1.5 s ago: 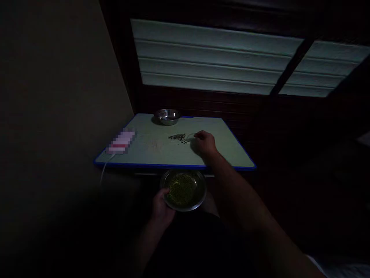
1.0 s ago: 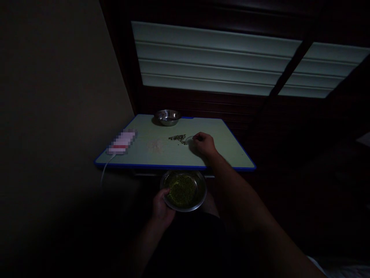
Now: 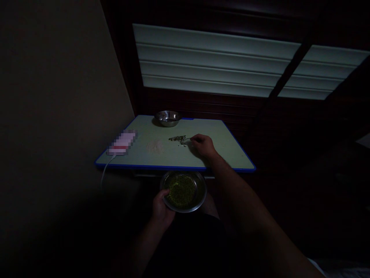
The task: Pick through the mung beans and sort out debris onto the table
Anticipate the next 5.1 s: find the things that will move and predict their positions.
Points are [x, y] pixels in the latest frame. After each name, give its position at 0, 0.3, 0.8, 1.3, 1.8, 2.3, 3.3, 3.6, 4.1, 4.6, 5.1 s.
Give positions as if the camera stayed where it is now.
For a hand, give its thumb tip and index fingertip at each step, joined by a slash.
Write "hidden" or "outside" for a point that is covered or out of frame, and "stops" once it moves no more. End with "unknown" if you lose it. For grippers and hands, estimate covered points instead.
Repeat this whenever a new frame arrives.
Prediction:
steel bowl of mung beans: [183, 192] [183, 191] [183, 191] [183, 191] [183, 191] [184, 191] [183, 191] [182, 189] [179, 183] [177, 182] [177, 181]
small clear plastic scraper: [187, 141] [186, 141] [186, 141] [186, 142] [186, 142] [185, 142] [183, 144] [185, 144] [181, 151] [178, 158] [177, 160]
left hand: [170, 190]/[173, 181] [170, 190]/[173, 181] [171, 189]/[173, 181] [170, 189]/[173, 181] [170, 190]/[172, 181] [171, 189]/[174, 181] [170, 189]/[172, 181] [169, 188]/[171, 180] [166, 182]/[169, 175] [164, 180]/[168, 175] [164, 179]/[168, 171]
right hand: [192, 142]/[190, 141] [191, 142]/[188, 141] [191, 142]/[189, 141] [190, 143]/[188, 142] [191, 142]/[188, 141] [188, 142]/[186, 140] [189, 142]/[188, 143] [191, 144]/[189, 141] [186, 151]/[185, 147] [183, 157]/[182, 153] [181, 160]/[180, 155]

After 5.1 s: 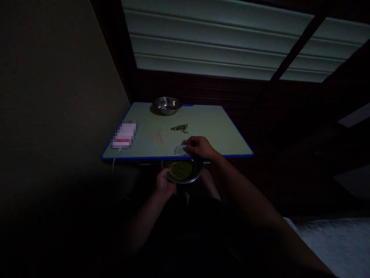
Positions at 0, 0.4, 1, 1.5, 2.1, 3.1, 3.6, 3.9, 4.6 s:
small clear plastic scraper: [181, 150] [180, 152] [182, 147] [186, 137] [194, 124] [193, 128] stops
right hand: [185, 149]/[184, 145] [185, 151]/[183, 147] [188, 144]/[187, 141] [192, 136]/[195, 137] [197, 126]/[197, 125] [197, 128]/[196, 129] stops

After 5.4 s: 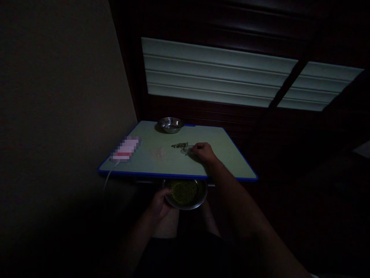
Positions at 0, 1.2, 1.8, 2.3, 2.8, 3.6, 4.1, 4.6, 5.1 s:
small clear plastic scraper: [187, 150] [182, 164] [181, 168] [180, 164] [189, 140] [192, 146] stops
right hand: [192, 150]/[193, 152] [188, 166]/[192, 167] [188, 170]/[192, 171] [188, 165]/[192, 167] [190, 144]/[194, 146] [197, 147]/[195, 147] stops

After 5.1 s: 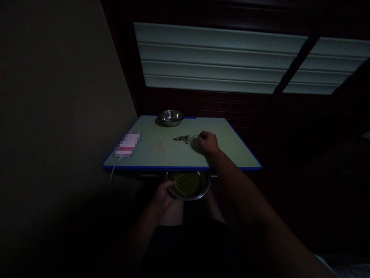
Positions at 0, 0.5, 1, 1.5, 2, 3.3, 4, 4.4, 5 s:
small clear plastic scraper: [195, 140] [194, 141] [193, 139] [194, 140] [194, 139] [189, 141] [187, 142] [189, 138] [191, 138]
right hand: [199, 139]/[197, 140] [198, 140]/[195, 141] [198, 140]/[196, 140] [198, 140]/[196, 140] [198, 139]/[196, 141] [194, 140]/[193, 142] [191, 142]/[188, 142] [193, 138]/[192, 140] [195, 137]/[193, 139]

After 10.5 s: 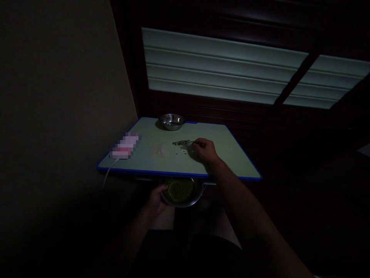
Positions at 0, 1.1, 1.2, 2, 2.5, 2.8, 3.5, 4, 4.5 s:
small clear plastic scraper: [189, 145] [185, 148] [183, 148] [179, 161] [186, 158] [182, 159] [182, 162] [181, 160] [180, 164]
right hand: [194, 144]/[191, 145] [191, 151]/[191, 150] [188, 151]/[188, 151] [183, 162]/[182, 160] [192, 161]/[190, 154] [187, 164]/[187, 156] [187, 164]/[187, 157] [186, 165]/[187, 158] [185, 167]/[186, 160]

